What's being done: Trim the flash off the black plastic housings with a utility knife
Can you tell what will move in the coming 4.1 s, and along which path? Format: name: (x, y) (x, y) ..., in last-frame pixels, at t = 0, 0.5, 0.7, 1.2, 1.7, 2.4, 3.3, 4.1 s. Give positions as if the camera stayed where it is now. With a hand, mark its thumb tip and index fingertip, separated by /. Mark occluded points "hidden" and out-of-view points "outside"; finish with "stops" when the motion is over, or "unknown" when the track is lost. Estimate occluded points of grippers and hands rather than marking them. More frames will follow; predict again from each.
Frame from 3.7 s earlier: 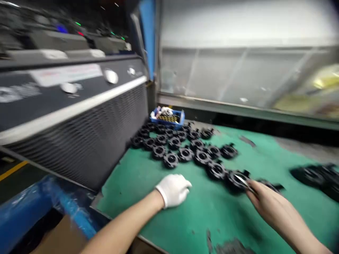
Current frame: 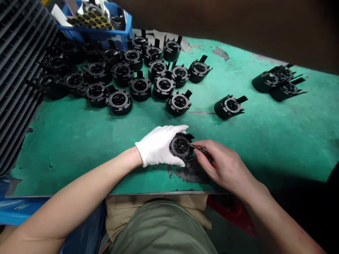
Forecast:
metal utility knife: (198, 147) (191, 150) (190, 152) (191, 154) (191, 152) (205, 149) (193, 143) (239, 143)
left hand: (184, 168)/(188, 128) (185, 166)/(189, 130) (184, 166)/(189, 131) (185, 166)/(189, 131) (185, 166)/(188, 132) (181, 159)/(192, 130) (181, 156)/(191, 134) (179, 151)/(187, 134)
right hand: (196, 152)/(192, 147) (194, 150)/(186, 146) (193, 150)/(185, 146) (195, 150)/(187, 147) (194, 150)/(186, 145) (204, 150)/(197, 145) (193, 147)/(193, 146) (193, 146)/(195, 148)

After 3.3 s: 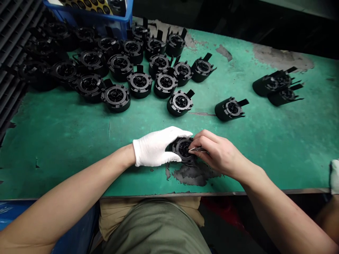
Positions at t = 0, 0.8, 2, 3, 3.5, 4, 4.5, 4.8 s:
metal utility knife: (196, 150) (256, 160) outside outside outside outside (317, 126) (319, 131)
round black plastic housing: (184, 149) (183, 151) (173, 129) outside (64, 33) (65, 30) (47, 15) (47, 15)
round black plastic housing: (230, 110) (230, 110) (224, 109) (191, 88) stops
left hand: (180, 158)/(192, 136) (178, 153)/(187, 136) (179, 144)/(177, 121) (75, 26)/outside (72, 40)/(63, 30) (75, 41)/(62, 26) (187, 118)/(176, 87) (186, 114)/(179, 88)
right hand: (192, 150)/(193, 149) (193, 149)/(195, 151) (222, 113)/(226, 102) (192, 95)/(193, 84) (192, 95)/(193, 83) (195, 92)/(199, 79) (220, 134)/(217, 134) (219, 134)/(215, 135)

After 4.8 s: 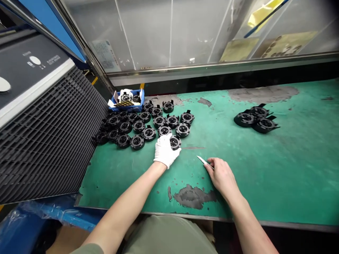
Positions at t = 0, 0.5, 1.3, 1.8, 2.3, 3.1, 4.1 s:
metal utility knife: (205, 162) (198, 160) (165, 159) (165, 162) (165, 162) (157, 161) (151, 161)
round black plastic housing: (175, 143) (172, 151) (173, 167) (173, 168) (173, 167) (161, 165) (163, 165)
left hand: (179, 149)/(171, 134) (178, 158)/(166, 140) (179, 179)/(171, 156) (177, 178)/(171, 156) (177, 178)/(171, 155) (162, 171)/(154, 153) (171, 171)/(160, 159)
right hand: (205, 163)/(208, 163) (205, 164)/(207, 164) (187, 175)/(179, 165) (183, 176)/(177, 172) (183, 175)/(178, 172) (184, 172)/(176, 166) (176, 170)/(167, 167)

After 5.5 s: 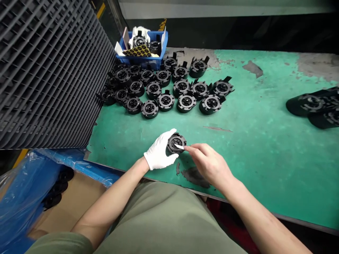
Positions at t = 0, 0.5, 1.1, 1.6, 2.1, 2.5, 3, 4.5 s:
metal utility knife: (182, 147) (179, 147) (179, 147) (179, 146) (179, 146) (188, 144) (178, 143) (179, 147)
left hand: (176, 154)/(175, 129) (183, 154)/(175, 132) (181, 153)/(176, 134) (182, 153)/(175, 133) (182, 151)/(178, 138) (179, 156)/(177, 132) (179, 152)/(179, 137) (179, 159)/(177, 135)
right hand: (196, 153)/(185, 147) (193, 161)/(181, 147) (193, 164)/(181, 147) (193, 163)/(181, 146) (194, 161)/(180, 147) (197, 152)/(191, 143) (181, 144)/(181, 145) (194, 153)/(183, 147)

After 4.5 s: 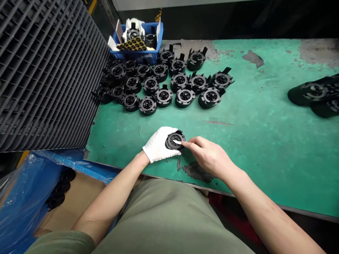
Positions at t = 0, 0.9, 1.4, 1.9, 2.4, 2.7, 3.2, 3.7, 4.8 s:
metal utility knife: (180, 143) (190, 140) (197, 139) (201, 147) (197, 145) (187, 142) (182, 143) (190, 142) (186, 145)
left hand: (180, 155)/(177, 131) (180, 155)/(176, 127) (178, 155)/(177, 136) (177, 154)/(175, 140) (178, 154)/(175, 136) (178, 154)/(178, 131) stops
right hand: (195, 148)/(183, 143) (183, 137)/(181, 141) (190, 138)/(186, 140) (193, 146)/(189, 148) (193, 148)/(190, 145) (195, 149)/(188, 141) (194, 148)/(186, 144) (192, 147)/(189, 142) (190, 147)/(183, 143)

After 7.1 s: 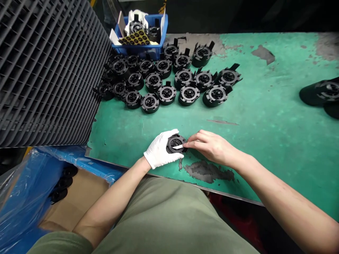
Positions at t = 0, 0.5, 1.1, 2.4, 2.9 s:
metal utility knife: (181, 147) (181, 145) (181, 145) (186, 152) (190, 150)
left hand: (182, 157)/(178, 131) (182, 157)/(178, 132) (182, 158)/(173, 126) (184, 155)/(177, 130) (186, 159)/(175, 131)
right hand: (197, 145)/(184, 145) (197, 143)/(184, 144) (197, 141)/(184, 142) (186, 152)/(178, 146) (187, 154)/(183, 147)

